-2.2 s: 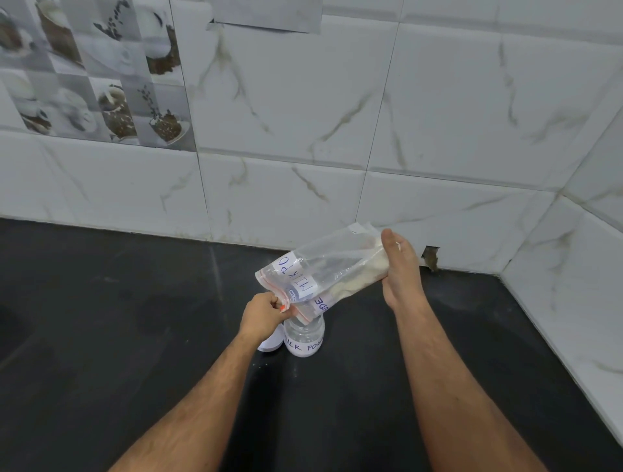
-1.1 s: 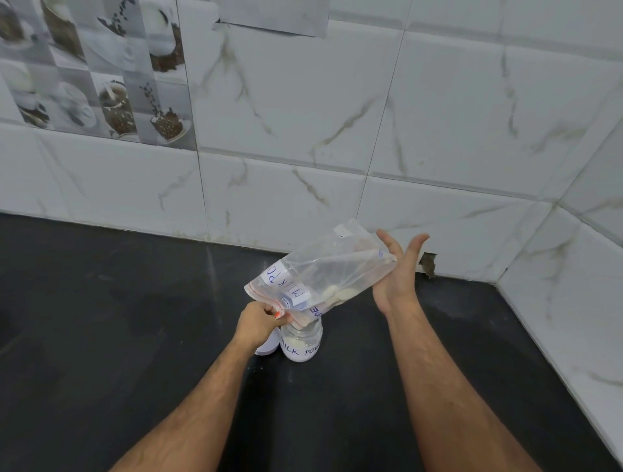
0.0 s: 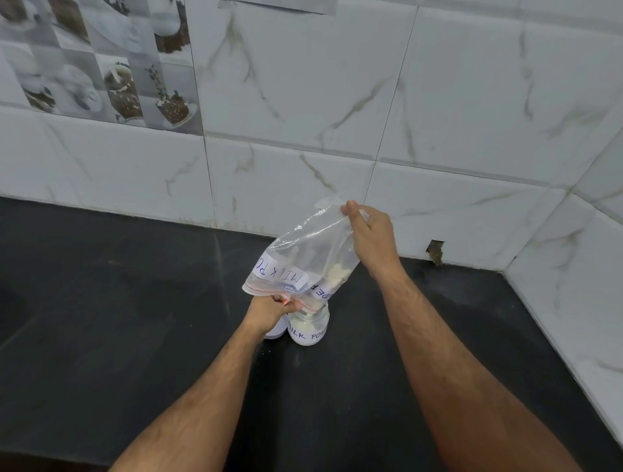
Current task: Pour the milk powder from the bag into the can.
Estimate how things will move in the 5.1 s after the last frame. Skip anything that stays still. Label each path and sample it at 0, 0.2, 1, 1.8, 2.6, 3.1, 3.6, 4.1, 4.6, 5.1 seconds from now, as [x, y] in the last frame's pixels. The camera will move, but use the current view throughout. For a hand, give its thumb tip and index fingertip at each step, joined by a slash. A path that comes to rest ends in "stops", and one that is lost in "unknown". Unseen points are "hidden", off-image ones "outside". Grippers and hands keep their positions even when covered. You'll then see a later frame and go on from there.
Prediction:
clear zip bag labelled milk powder: [307, 260] [305, 259] [303, 258] [295, 258] [304, 257] [301, 257] [301, 256] [303, 256] [308, 255] [352, 243]
left hand: [302, 306]/[296, 296] [301, 305]/[297, 299] [298, 306]/[295, 309] [297, 308]/[290, 314] [299, 306]/[280, 312] [299, 309]/[292, 316] [300, 311]/[295, 315] [302, 309]/[291, 315] [302, 307]/[296, 310] [300, 279]/[310, 271]
right hand: [354, 199]/[350, 223] [351, 198]/[346, 222] [340, 220]/[335, 210] [324, 222]/[321, 211] [337, 251]/[321, 258] [330, 252]/[317, 255] [330, 253]/[315, 257] [331, 254]/[316, 258] [339, 253]/[326, 253] [378, 248]/[366, 244]

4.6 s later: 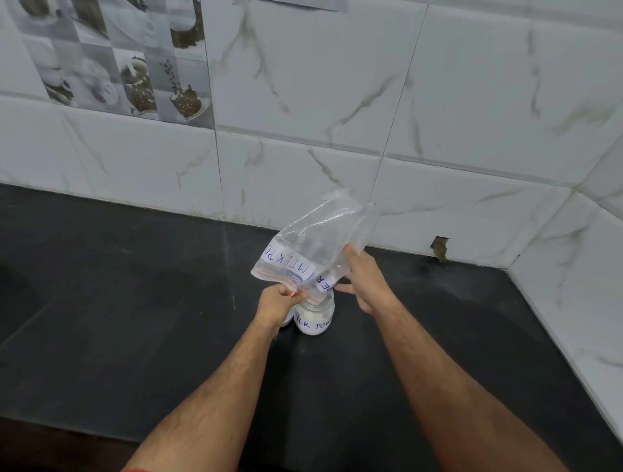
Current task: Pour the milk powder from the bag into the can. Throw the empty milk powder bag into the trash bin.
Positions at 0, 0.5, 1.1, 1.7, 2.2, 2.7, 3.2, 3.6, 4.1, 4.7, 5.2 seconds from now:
clear zip bag labelled milk powder: [315, 245] [358, 234] [412, 258] [416, 256] [433, 262] [449, 251] [436, 283] [417, 330] [418, 345] [411, 346] [412, 350]
left hand: [308, 296]/[302, 298] [307, 268]/[317, 261] [361, 249]/[367, 260] [371, 251]/[372, 252] [387, 232]/[384, 228] [407, 211]/[404, 219] [410, 265]/[408, 270] [390, 311]/[389, 314] [401, 321]/[384, 306] [410, 359]/[399, 336] [408, 364]/[396, 339]
right hand: [345, 244]/[332, 244] [384, 240]/[371, 237] [431, 250]/[418, 253] [443, 282]/[464, 268] [492, 261]/[472, 249] [493, 219]/[503, 236] [479, 246]/[470, 248] [458, 302]/[451, 302] [460, 341]/[470, 332] [460, 409]/[454, 411] [475, 405]/[473, 410]

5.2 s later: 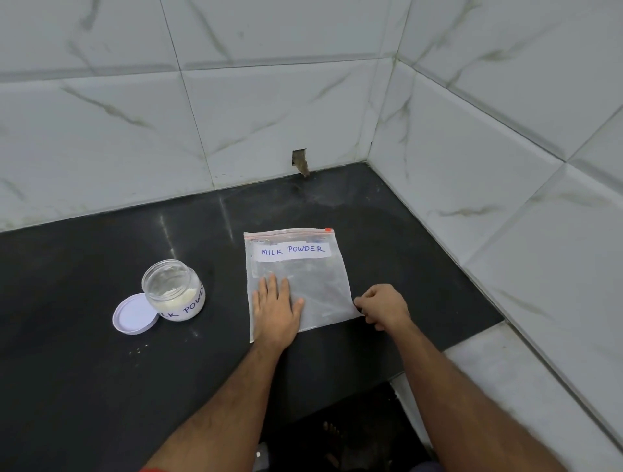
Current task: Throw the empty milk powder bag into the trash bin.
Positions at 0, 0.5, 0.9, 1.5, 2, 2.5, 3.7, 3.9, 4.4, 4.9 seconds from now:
clear zip bag labelled milk powder: [298, 280] [300, 279] [301, 278] [304, 257] [307, 250] [361, 387] outside outside outside outside
left hand: [298, 295]/[282, 276] [297, 294]/[280, 275] [249, 280]/[243, 279] [253, 261]/[254, 260] [246, 250]/[250, 244] [295, 326]/[312, 339] outside outside outside outside
right hand: [361, 302]/[361, 307] [354, 289]/[356, 292] [338, 262]/[344, 264] [336, 245]/[333, 240] [349, 229]/[355, 222] [424, 325]/[414, 315] outside outside outside outside

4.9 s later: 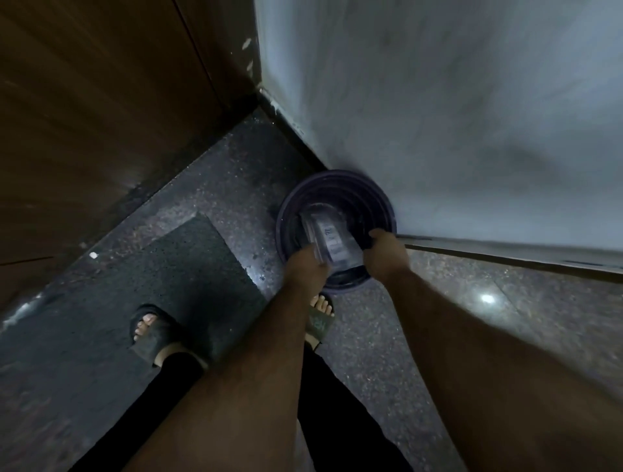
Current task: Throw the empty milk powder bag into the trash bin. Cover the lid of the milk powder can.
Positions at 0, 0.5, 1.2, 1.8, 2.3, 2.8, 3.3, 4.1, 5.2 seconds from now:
clear zip bag labelled milk powder: [330, 238] [307, 307] hidden hidden hidden hidden hidden hidden hidden
left hand: [330, 263]/[320, 252] [106, 179]/[64, 53] unknown
right hand: [372, 253]/[374, 232] [221, 87]/[303, 41] unknown

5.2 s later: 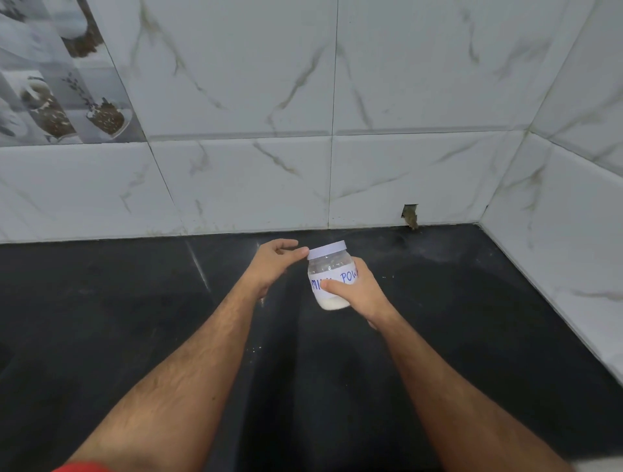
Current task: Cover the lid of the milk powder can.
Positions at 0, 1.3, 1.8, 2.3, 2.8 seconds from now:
clear jar labelled milk powder: [332, 279] [317, 294] [325, 303] [330, 288] [325, 268]
round white jar lid: [326, 249] [315, 259] [323, 274] [327, 266] [323, 251]
left hand: [309, 251]/[302, 246] [334, 261]/[319, 250] [303, 262]/[310, 281] [320, 275]/[316, 271] [317, 260]/[310, 255]
right hand: [317, 288]/[332, 266] [303, 300]/[326, 272] [311, 317]/[332, 285] [332, 305]/[334, 273] [330, 285]/[333, 255]

